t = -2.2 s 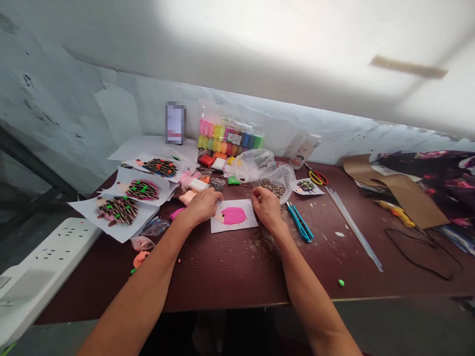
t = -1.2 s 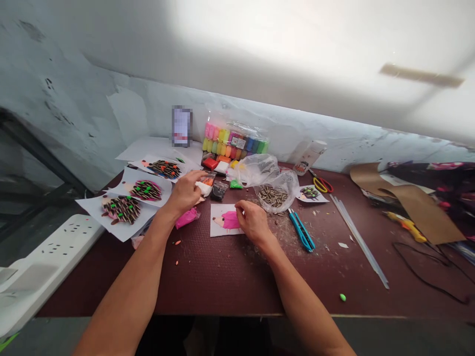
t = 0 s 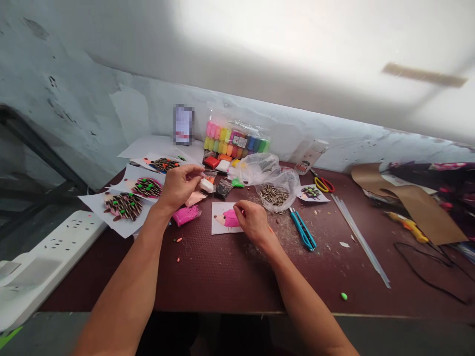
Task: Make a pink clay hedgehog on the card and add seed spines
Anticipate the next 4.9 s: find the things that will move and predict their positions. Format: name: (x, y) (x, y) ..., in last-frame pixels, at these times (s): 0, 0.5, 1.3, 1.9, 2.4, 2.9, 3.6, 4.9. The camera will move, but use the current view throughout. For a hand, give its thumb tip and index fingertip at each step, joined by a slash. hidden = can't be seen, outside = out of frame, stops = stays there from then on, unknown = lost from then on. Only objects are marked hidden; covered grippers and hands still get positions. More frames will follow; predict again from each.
small clear bag of brown clay: (207, 176) (231, 191) (234, 194) (234, 199) (232, 206) (231, 206) (228, 208) (233, 212)
left hand: (203, 175)/(206, 171) (237, 194)/(238, 181) (234, 199)/(236, 200) (231, 204)/(230, 202) (234, 207)/(234, 204) (231, 206)/(230, 197) (231, 209)/(232, 203) (235, 213)/(233, 219)
right hand: (236, 207)/(232, 210) (228, 205)/(228, 209) (244, 196)/(242, 196) (241, 202)/(242, 201) (236, 204)/(233, 202) (239, 205)/(231, 200) (235, 208)/(228, 203) (236, 208)/(234, 211)

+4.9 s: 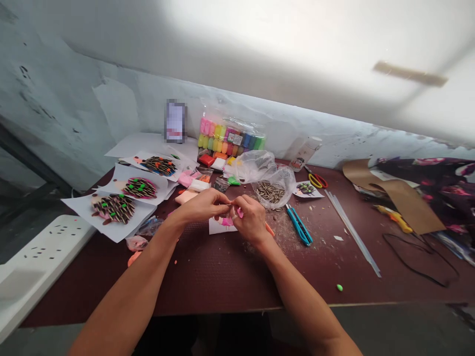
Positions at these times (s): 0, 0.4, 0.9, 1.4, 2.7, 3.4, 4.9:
small clear bag of brown clay: (231, 211) (227, 202) (227, 200) (217, 192) (206, 210) (205, 215) (204, 218)
small brown clay piece: hidden hidden hidden (234, 203) (235, 210) (227, 225) (228, 228)
left hand: (233, 211)/(231, 218) (224, 203)/(229, 203) (224, 199)/(230, 196) (214, 190)/(219, 185) (211, 204)/(213, 204) (207, 208)/(212, 207) (206, 210)/(212, 204)
right hand: (234, 207)/(232, 210) (234, 208)/(230, 200) (233, 202)/(238, 201) (236, 201)/(232, 202) (234, 209)/(234, 211) (229, 224)/(227, 227) (234, 234)/(227, 232)

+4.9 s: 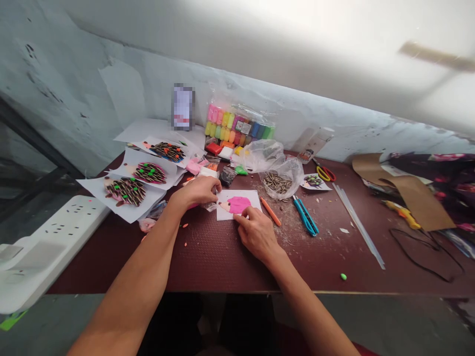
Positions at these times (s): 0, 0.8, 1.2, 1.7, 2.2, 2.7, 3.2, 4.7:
small clear bag of brown clay: (211, 206) (211, 212) (213, 216) stops
left hand: (213, 198)/(219, 193) (219, 208)/(220, 199) (218, 213)/(221, 202) stops

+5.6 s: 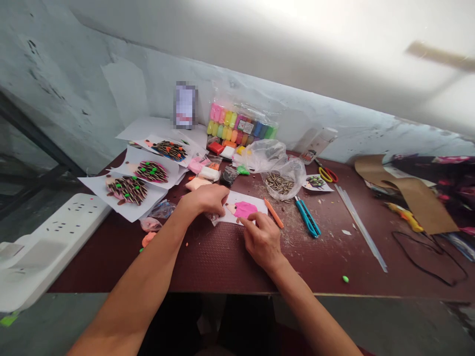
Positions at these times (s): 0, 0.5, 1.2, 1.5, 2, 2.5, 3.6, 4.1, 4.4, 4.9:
small clear bag of brown clay: (215, 218) (214, 219) (215, 206) (219, 194) (225, 191) (228, 189) (237, 184) stops
small brown clay piece: (238, 221) (229, 215) stops
left hand: (219, 212)/(222, 205) (219, 213)/(221, 208) (227, 195)/(223, 195) (226, 178)/(226, 186) (230, 169)/(229, 177) (231, 170)/(230, 178) (236, 186)/(237, 181) (234, 187)/(234, 179) (238, 187)/(237, 179) (238, 187)/(240, 180)
right hand: (247, 223)/(238, 219) (255, 214)/(248, 209) (249, 193)/(243, 191) (240, 185)/(235, 186) (229, 189)/(229, 198) (233, 190)/(233, 194) (240, 190)/(238, 187) (235, 191)/(234, 192) stops

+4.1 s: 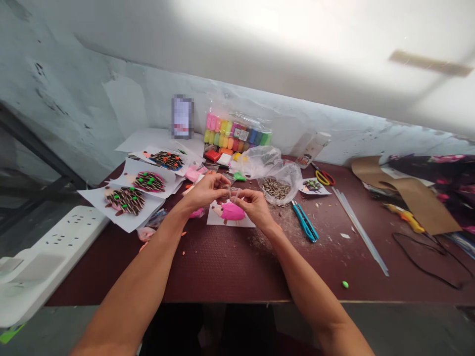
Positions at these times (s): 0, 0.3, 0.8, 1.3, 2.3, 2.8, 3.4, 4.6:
small clear bag of brown clay: (229, 194) (231, 194) (231, 193) (233, 189) (219, 201) (217, 204) (219, 203) (217, 209)
left hand: (230, 194)/(230, 186) (233, 194)/(232, 186) (233, 194)/(235, 187) (227, 192)/(235, 185) (240, 188)/(229, 195) (236, 191)/(228, 194) (241, 185)/(232, 200) (244, 197)/(232, 206)
right hand: (230, 198)/(230, 199) (232, 197)/(233, 200) (232, 197)/(232, 199) (232, 193)/(236, 199) (237, 196)/(230, 190) (246, 194)/(242, 196) (237, 192)/(237, 194) (236, 199)/(237, 203)

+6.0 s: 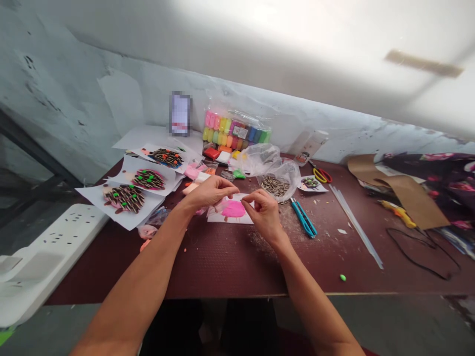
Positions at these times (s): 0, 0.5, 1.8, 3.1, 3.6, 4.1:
small brown clay piece: (243, 201) (240, 218) stops
left hand: (243, 191)/(234, 199) (237, 188)/(230, 195) (217, 196)/(228, 193) stops
right hand: (243, 200)/(242, 204) (241, 217)/(239, 221) (246, 228)/(236, 220) stops

